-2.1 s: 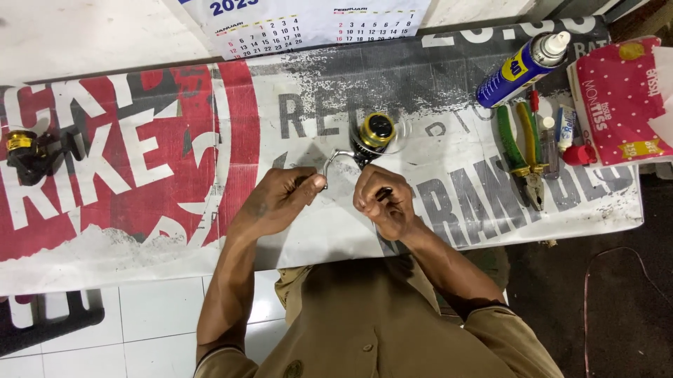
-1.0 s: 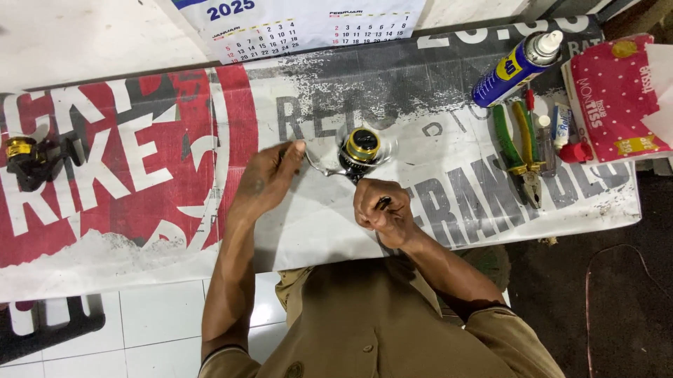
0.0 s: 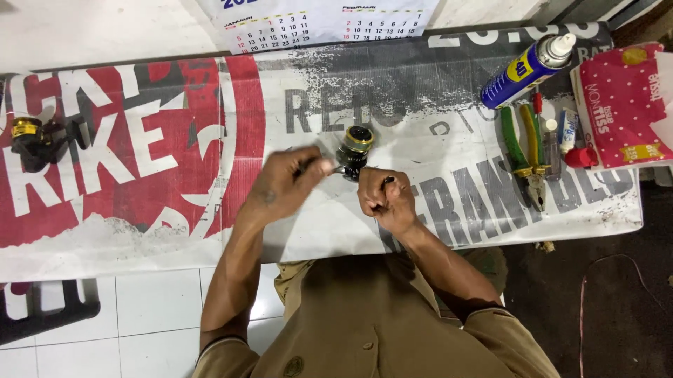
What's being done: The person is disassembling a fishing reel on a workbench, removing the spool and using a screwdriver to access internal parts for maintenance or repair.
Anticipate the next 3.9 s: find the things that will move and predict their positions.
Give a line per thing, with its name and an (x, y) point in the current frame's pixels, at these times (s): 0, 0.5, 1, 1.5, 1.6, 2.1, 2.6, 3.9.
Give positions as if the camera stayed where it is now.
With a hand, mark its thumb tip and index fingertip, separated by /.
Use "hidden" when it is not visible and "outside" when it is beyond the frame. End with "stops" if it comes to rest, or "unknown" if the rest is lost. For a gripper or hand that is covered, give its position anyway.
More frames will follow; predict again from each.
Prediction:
black and gold spinning fishing reel: (354, 153) (360, 147) (374, 136) (374, 153) (358, 170) (368, 168) (379, 168) (336, 135)
left hand: (334, 165)/(320, 187) (347, 194)/(326, 202) (338, 183)/(332, 200) (318, 165)/(314, 199) (295, 139)/(302, 173) (304, 161)/(309, 177) (323, 172)/(322, 193) (294, 152)/(299, 153)
right hand: (393, 180)/(381, 205) (417, 160)/(397, 191) (381, 176)/(385, 199) (362, 209)/(380, 217) (355, 223)/(373, 227) (359, 221)/(373, 225) (360, 217)/(377, 220) (340, 186)/(355, 189)

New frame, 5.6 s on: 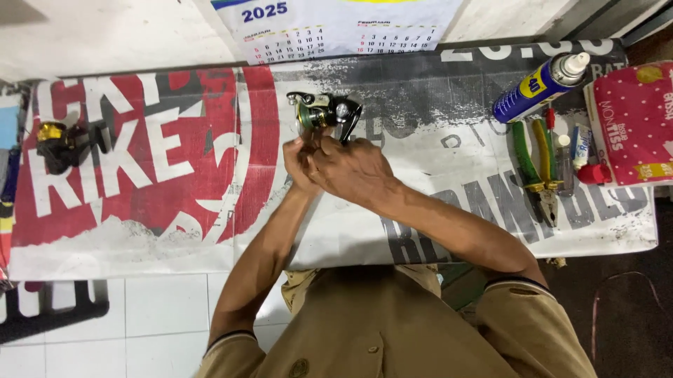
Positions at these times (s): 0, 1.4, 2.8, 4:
black and gold spinning fishing reel: (325, 114) (302, 144) (321, 133) (309, 136)
left hand: (300, 137)/(317, 147) (295, 145)/(295, 121) (315, 120)/(305, 120) (304, 118)/(308, 112)
right hand: (306, 162)/(322, 161) (320, 150)/(319, 139) (340, 129)/(337, 117) (411, 142)/(406, 133)

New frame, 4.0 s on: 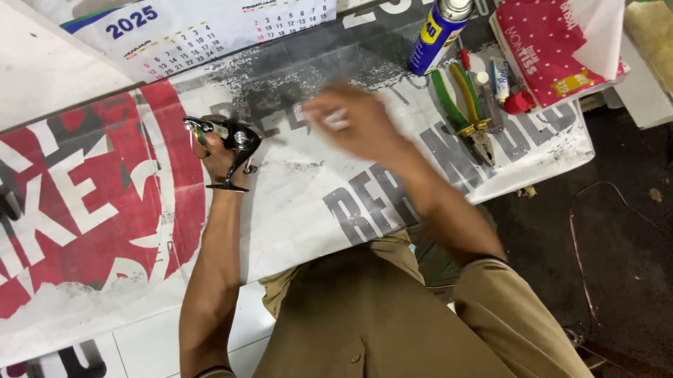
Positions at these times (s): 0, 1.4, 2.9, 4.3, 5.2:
black and gold spinning fishing reel: (228, 142) (193, 161) (198, 165) (203, 168) (203, 168)
red and black handled screwdriver: (467, 66) (243, 119) (252, 138) (257, 141) (259, 142)
left hand: (215, 125)/(221, 118) (203, 146)/(201, 139) (210, 162)/(206, 156) (216, 167)/(211, 159) (218, 171)/(213, 161)
right hand: (320, 121)/(311, 113) (258, 128)/(250, 122) (263, 133)/(264, 135) (260, 139)/(273, 140) (265, 141)/(276, 143)

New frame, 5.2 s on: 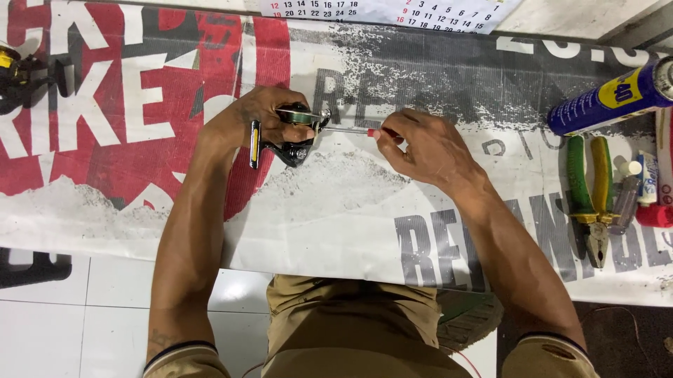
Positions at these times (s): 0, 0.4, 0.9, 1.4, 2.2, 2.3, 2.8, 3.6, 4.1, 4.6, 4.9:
black and gold spinning fishing reel: (294, 133) (293, 131) (294, 132) (293, 135) (295, 134) (298, 121) (313, 104) (323, 161) (342, 112) (351, 112) (348, 108)
red and black handled screwdriver: (371, 132) (371, 131) (371, 134) (368, 137) (369, 135) (377, 127) (340, 143) (353, 154) (376, 123) (392, 92) (395, 89)
left hand: (310, 143)/(306, 129) (309, 139)/(306, 126) (305, 142)/(300, 129) (303, 147)/(297, 132) (310, 135)/(304, 120) (318, 124)/(307, 107) (340, 96)/(298, 81) (318, 155)/(340, 141) (282, 59)/(287, 58) (365, 129)/(352, 98) (321, 126)/(317, 63)
right hand: (378, 135)/(387, 141) (381, 139)/(386, 133) (380, 133)/(388, 143) (376, 139)/(384, 146) (377, 133)/(381, 142) (386, 124)/(388, 133) (333, 169)/(338, 142) (336, 163)/(340, 124) (362, 128)/(370, 123) (381, 101)/(373, 100) (387, 99)/(374, 100)

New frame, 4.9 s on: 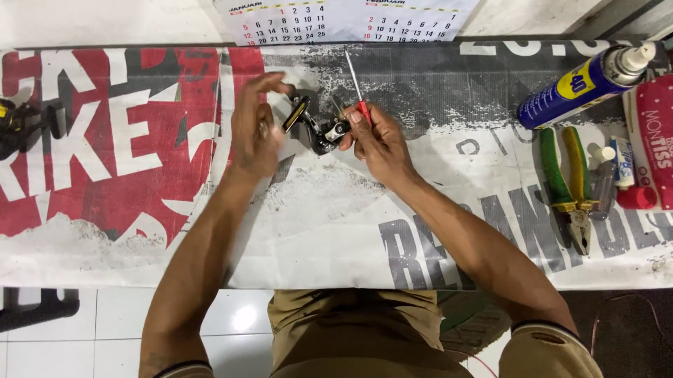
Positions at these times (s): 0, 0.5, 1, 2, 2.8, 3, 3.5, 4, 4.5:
black and gold spinning fishing reel: (320, 126) (317, 132) (308, 116) (287, 115) (280, 102) (283, 104) (290, 109) (294, 121) (290, 122)
red and black handled screwdriver: (362, 104) (364, 102) (363, 98) (483, 203) (356, 125) (354, 134) (361, 127) (344, 131) (348, 139)
left hand: (294, 145)/(284, 88) (334, 166)/(327, 110) (326, 135)/(326, 111) (277, 113)/(283, 98) (295, 97)/(290, 93) (300, 103)/(293, 107) (282, 95)/(292, 91) (278, 98)/(310, 76) (293, 117)/(311, 91)
right hand: (355, 114)/(343, 115) (361, 110)/(347, 114) (362, 109)/(343, 101) (474, 190)/(426, 218) (366, 134)/(354, 132) (367, 138)/(353, 144) (372, 132)/(363, 137) (354, 134)/(342, 131) (357, 145)/(348, 145)

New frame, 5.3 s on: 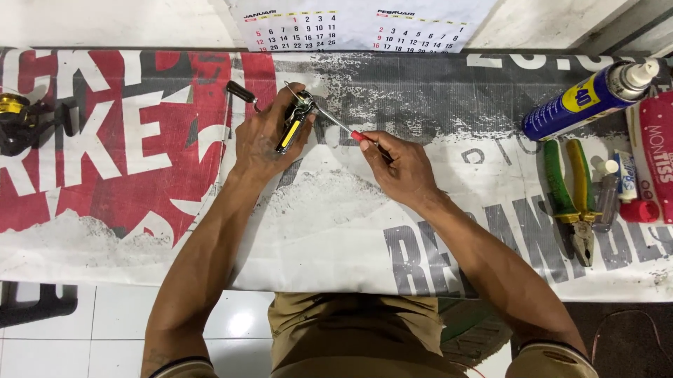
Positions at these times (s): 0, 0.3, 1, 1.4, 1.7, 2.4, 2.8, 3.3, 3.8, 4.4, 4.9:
black and gold spinning fishing reel: (297, 113) (297, 114) (307, 125) (307, 122) (305, 120) (305, 122) (304, 122) (306, 123) (314, 130) (325, 135) (328, 136)
red and black handled screwdriver: (354, 134) (354, 136) (360, 143) (362, 136) (360, 136) (361, 138) (359, 138) (361, 140) stops
left hand: (308, 122)/(302, 87) (307, 124)/(303, 88) (313, 121)/(316, 85) (314, 120)/(316, 81) (312, 119)/(313, 81) (316, 121)/(313, 83) (316, 122)/(313, 83) (316, 123)/(315, 85) (320, 125)/(324, 87) (327, 131)/(340, 94) (334, 136)/(342, 95)
right hand: (367, 145)/(359, 144) (367, 145)/(359, 144) (373, 146)/(356, 160) (370, 150)/(369, 143) (366, 145)/(373, 145) (367, 143)/(370, 149) (365, 146)/(370, 145) (364, 144)/(366, 145) stops

